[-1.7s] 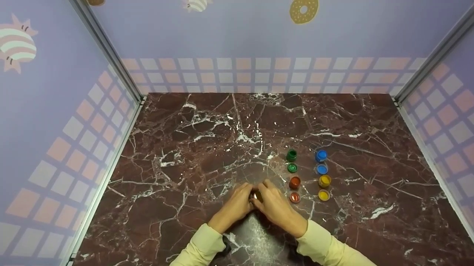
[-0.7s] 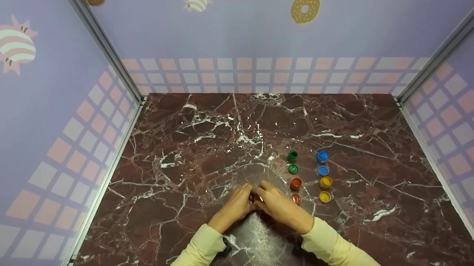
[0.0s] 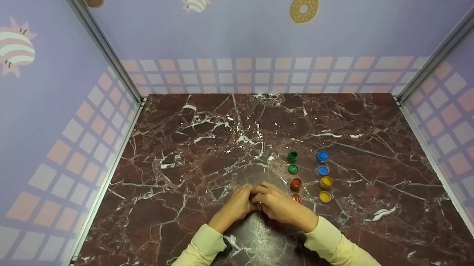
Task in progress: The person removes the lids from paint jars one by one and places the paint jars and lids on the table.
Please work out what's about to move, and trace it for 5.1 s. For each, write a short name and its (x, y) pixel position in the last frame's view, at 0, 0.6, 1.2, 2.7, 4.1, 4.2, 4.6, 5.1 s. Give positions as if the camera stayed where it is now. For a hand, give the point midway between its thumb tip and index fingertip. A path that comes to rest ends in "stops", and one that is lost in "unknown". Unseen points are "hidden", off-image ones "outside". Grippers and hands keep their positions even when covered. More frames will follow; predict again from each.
right hand: (252, 202) (259, 184) (254, 193) (253, 201) (257, 188) (255, 189) (253, 192) (253, 195)

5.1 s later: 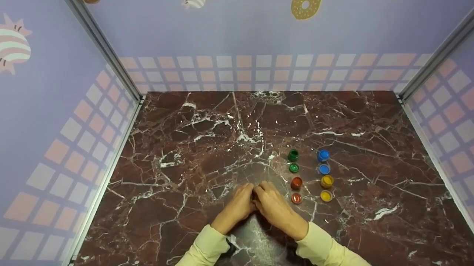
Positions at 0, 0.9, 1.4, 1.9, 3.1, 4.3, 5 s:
right hand: (254, 194) (252, 201) (257, 195) (264, 184) (256, 193) (254, 201) (255, 192)

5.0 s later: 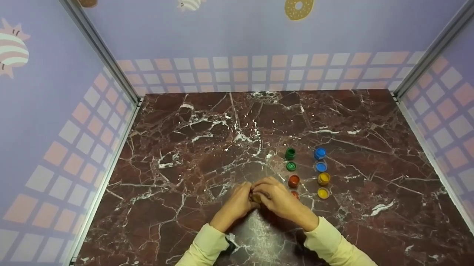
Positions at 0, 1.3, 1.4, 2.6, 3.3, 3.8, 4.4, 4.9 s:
ochre yellow jar lid: (256, 197) hidden hidden (255, 195) (260, 194) (264, 193) (270, 194) (275, 198)
right hand: (253, 190) (253, 190) (254, 190) (252, 191) (254, 190) (259, 188) (266, 188) (270, 194)

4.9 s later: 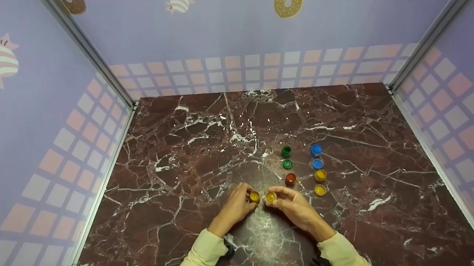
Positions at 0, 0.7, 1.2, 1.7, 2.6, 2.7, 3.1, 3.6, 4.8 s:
ochre yellow paint jar: (253, 197) (253, 197) (254, 194) (253, 185) (255, 167) (255, 166) (256, 159) (256, 154) (257, 151)
ochre yellow jar lid: (271, 197) (271, 201) (271, 200) (270, 197) (269, 195) (268, 194) (266, 192) (263, 185) (259, 170)
left hand: (252, 195) (253, 195) (252, 192) (252, 183) (254, 165) (255, 164) (255, 156) (256, 152) (256, 150)
right hand: (267, 193) (267, 198) (266, 197) (266, 196) (264, 193) (264, 193) (262, 191) (259, 183) (257, 168)

